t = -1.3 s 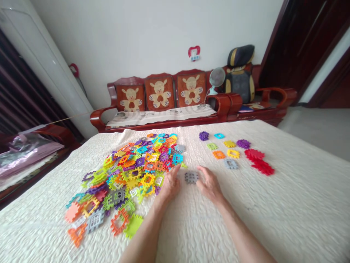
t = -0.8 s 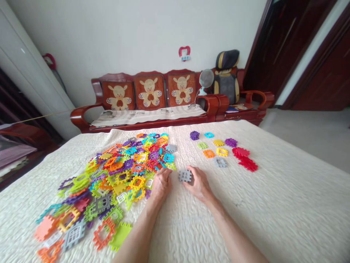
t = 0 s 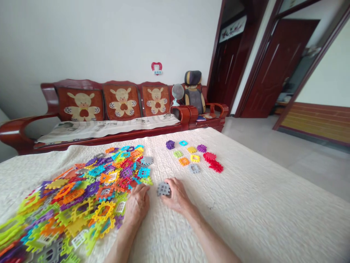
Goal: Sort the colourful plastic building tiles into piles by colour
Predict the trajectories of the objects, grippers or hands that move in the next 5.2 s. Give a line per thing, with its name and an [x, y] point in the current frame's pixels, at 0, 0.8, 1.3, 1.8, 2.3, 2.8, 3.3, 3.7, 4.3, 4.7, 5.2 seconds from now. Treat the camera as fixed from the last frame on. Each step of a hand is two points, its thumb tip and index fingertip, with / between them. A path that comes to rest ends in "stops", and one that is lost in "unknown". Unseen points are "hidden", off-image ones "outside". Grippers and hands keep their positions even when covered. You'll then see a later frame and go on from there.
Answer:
grey window tile: [164, 189] [195, 167] stops
solid grey tile: [147, 161] [147, 161] [147, 161] [147, 161] [147, 161] [146, 160] [144, 160] [146, 160] [155, 157] [157, 169] [158, 171]
left hand: [144, 192]/[151, 188] [144, 192]/[151, 188] [144, 193]/[151, 189] [145, 194]/[152, 190] [144, 192]/[151, 190] [138, 190]/[144, 182] [139, 190]/[145, 182] stops
right hand: [165, 196]/[163, 184] [198, 171]/[194, 161] [191, 171]/[193, 157] [190, 168]/[193, 157] [166, 172]/[161, 169] [139, 168]/[136, 164] [152, 165]/[148, 165] [154, 165]/[148, 159] [152, 164]/[153, 154] [156, 174]/[153, 163] [157, 178]/[156, 167]

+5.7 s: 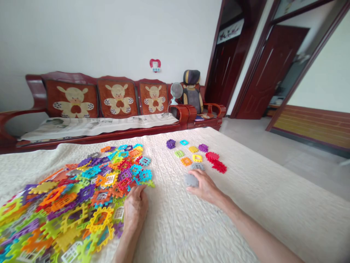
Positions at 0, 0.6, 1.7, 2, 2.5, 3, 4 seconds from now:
solid grey tile: [191, 180] [197, 165] [199, 170] [200, 168] [197, 166] [194, 167] [198, 167]
right hand: [189, 187]/[187, 172] [193, 169]/[196, 159] [196, 175]/[199, 161] [198, 172]/[200, 159] [197, 171]/[197, 159] [190, 171]/[193, 156] [160, 177]/[157, 172]

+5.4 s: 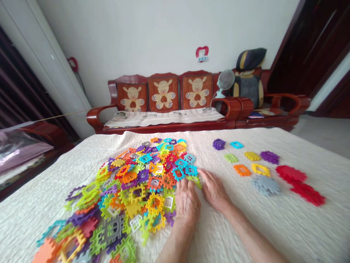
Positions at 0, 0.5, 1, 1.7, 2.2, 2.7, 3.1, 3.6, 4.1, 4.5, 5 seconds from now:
bright blue window tile: [191, 170] [198, 178] [209, 173] [206, 177] [206, 177] [206, 177] [206, 177] [206, 176] [207, 174] [209, 170] [242, 143]
bright blue toothed tile: [190, 159] [190, 159] [190, 159] [190, 159] [191, 158] [187, 158] [209, 169] [205, 172] [206, 172] [208, 169] [242, 142]
right hand: [206, 184]/[196, 170] [204, 183]/[194, 175] [208, 175]/[209, 164] [204, 167]/[201, 158] [192, 164]/[188, 154] [189, 159]/[183, 157] [212, 168]/[207, 162] [211, 169]/[205, 165] [205, 179]/[205, 168] [210, 175]/[209, 165] [243, 149]/[243, 137]

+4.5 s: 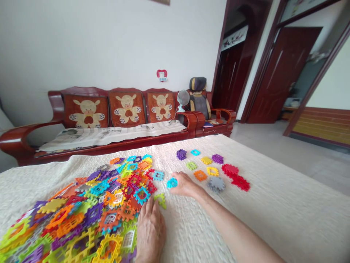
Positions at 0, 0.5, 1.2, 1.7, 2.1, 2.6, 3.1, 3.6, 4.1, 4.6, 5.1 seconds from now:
bright blue window tile: [172, 183] [198, 151] [196, 151] stops
bright blue toothed tile: [172, 182] [198, 150] [196, 150] stops
pale blue window tile: [159, 175] [159, 175] [159, 175] [159, 175] [158, 179] [150, 186] stops
blue square frame tile: [142, 195] [142, 195] [142, 195] [142, 195] [142, 195] [144, 194] [148, 197] [156, 187] [155, 184] [164, 184] [164, 187]
left hand: [154, 211]/[157, 200] [153, 212]/[156, 201] [153, 213]/[157, 201] [154, 213]/[157, 200] [154, 213]/[158, 200] [144, 208]/[150, 204] [138, 208]/[145, 207] [138, 208]/[145, 207] [148, 208]/[155, 207] [154, 213]/[161, 213] [153, 213]/[161, 208]
right hand: [174, 188]/[173, 178] [199, 156]/[198, 145] [196, 147]/[197, 140] [164, 180]/[162, 171] [160, 183]/[155, 172] [148, 191]/[143, 185] [147, 207]/[140, 191] [156, 194]/[151, 181] [154, 190]/[153, 179] [165, 190]/[160, 180] [152, 161]/[147, 158]

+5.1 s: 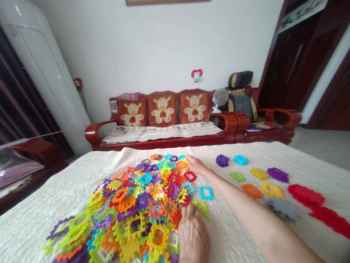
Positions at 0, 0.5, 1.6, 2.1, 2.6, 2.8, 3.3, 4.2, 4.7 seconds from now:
blue square frame tile: [206, 193] [206, 193] [206, 193] [206, 193] [206, 193] [206, 194] [208, 194] [257, 159] [251, 161]
blue triangle tile: [183, 157] [184, 161] [203, 173] [206, 191] [205, 191] [206, 191] [208, 191] [256, 158] [251, 160]
right hand: [190, 163]/[184, 159] [189, 166]/[184, 164] [206, 176]/[204, 174] [208, 185]/[214, 196] [210, 187]/[213, 190] [212, 196]/[209, 181] [210, 202]/[204, 187] [258, 166]/[254, 156] [258, 167]/[250, 153]

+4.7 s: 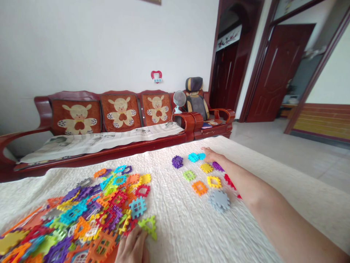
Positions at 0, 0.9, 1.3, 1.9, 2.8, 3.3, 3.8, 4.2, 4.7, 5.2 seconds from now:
right hand: [206, 161]/[201, 149] [162, 197]/[152, 192] [147, 207]/[140, 206] [146, 208]/[138, 206] [144, 208]/[139, 206] [150, 199]/[146, 199] [150, 201]/[145, 201] [151, 200]/[147, 199] [151, 202]/[148, 199] [139, 213]/[138, 205]

